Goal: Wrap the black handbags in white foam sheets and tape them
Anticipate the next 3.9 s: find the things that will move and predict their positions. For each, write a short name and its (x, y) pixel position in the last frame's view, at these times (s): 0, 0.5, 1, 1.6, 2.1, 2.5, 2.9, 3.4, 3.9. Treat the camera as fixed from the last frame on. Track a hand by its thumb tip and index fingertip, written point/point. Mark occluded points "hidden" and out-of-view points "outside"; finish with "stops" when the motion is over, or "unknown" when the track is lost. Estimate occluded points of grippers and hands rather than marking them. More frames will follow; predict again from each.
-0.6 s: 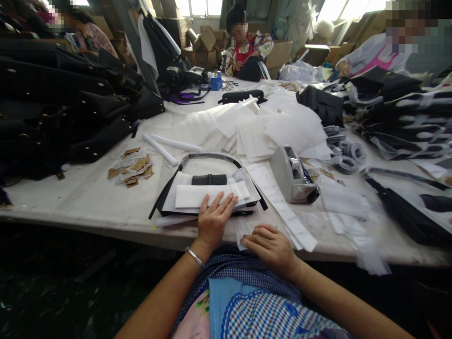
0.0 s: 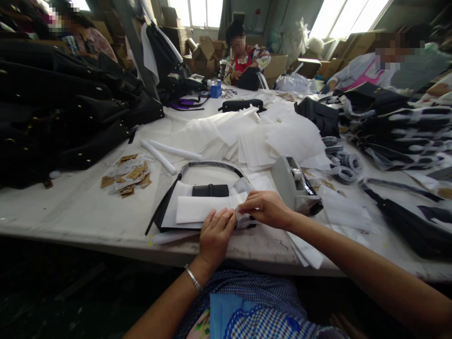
right hand: (243, 210)/(236, 212) (238, 210)/(237, 209) (278, 187)/(275, 185) unknown

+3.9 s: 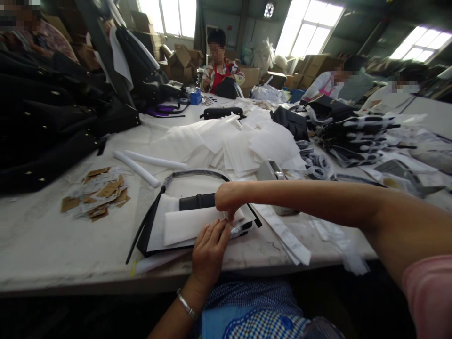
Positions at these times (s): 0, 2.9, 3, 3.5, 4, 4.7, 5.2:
black handbag with white foam padding: (194, 219) (206, 202) (199, 202) (194, 208) (195, 209) (192, 196) (204, 207)
thin white foam strip: (236, 222) (225, 193) (222, 192) (218, 185) (219, 187) (205, 182) (234, 195)
thin white foam strip: hidden hidden hidden (265, 204) (273, 215) (221, 243) (196, 263)
left hand: (226, 234)/(231, 225) (188, 245)/(177, 225) (181, 243)/(173, 225) (181, 236)/(177, 219) (180, 236)/(176, 219) (171, 231)/(157, 216) (182, 237)/(184, 223)

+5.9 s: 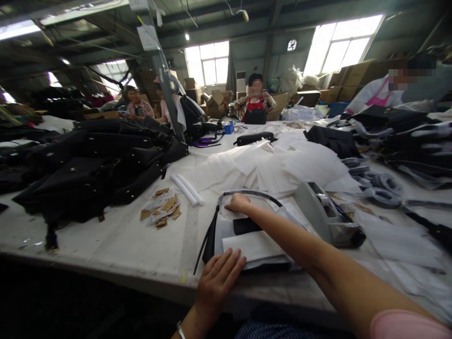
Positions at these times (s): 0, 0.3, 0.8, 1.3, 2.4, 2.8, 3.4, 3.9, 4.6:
thin white foam strip: (228, 219) (226, 205) (225, 198) (231, 253) (233, 262) (233, 291) (231, 299) (234, 311) (233, 253)
left hand: (232, 272)/(245, 260) (233, 271)/(245, 259) (233, 271)/(245, 257) (229, 271)/(239, 257) (233, 283)/(234, 252) (231, 271)/(238, 256) (229, 270)/(238, 257) (230, 268)/(238, 256) (227, 268)/(234, 260)

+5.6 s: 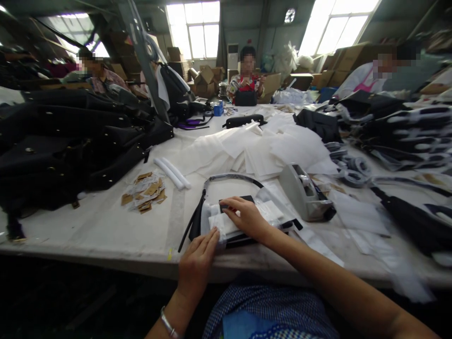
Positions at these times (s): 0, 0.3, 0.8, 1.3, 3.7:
thin white foam strip: (219, 226) (216, 225) (217, 225) (218, 224) (217, 237)
right hand: (226, 209)/(220, 204) (309, 189)/(306, 184) (309, 174)/(312, 181) (339, 216)/(336, 222) (208, 229)/(214, 214)

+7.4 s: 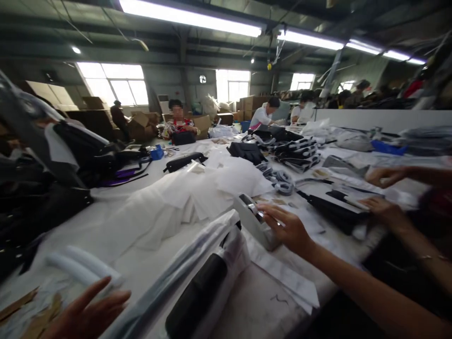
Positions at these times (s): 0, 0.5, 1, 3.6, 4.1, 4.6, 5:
black handbag with white foam padding: (206, 287) (206, 287) (195, 304) hidden hidden hidden outside
coiled strap in white wrapping: hidden (282, 183) (305, 237) hidden hidden hidden (124, 323)
brown paper strip: hidden hidden hidden hidden hidden (244, 276) (233, 278)
right hand: (264, 214)/(255, 206) (276, 187)/(279, 185) (285, 243)/(284, 228) (279, 193)/(281, 190) unknown

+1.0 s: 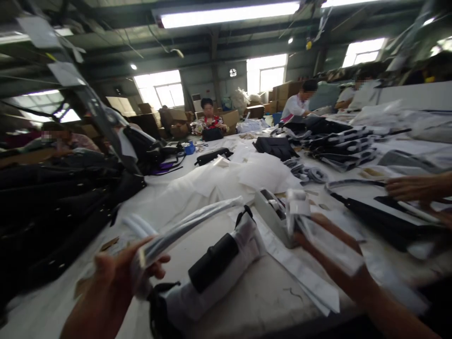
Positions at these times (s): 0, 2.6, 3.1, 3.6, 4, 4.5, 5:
black handbag with white foam padding: (213, 271) hidden hidden hidden (188, 306) (191, 335) (225, 269)
coiled strap in white wrapping: (318, 234) hidden hidden hidden (167, 255) (179, 258) (183, 261)
brown paper strip: hidden hidden hidden (257, 262) (246, 259) (192, 268) (163, 255)
right hand: (295, 236)/(296, 223) (308, 192)/(312, 190) unknown

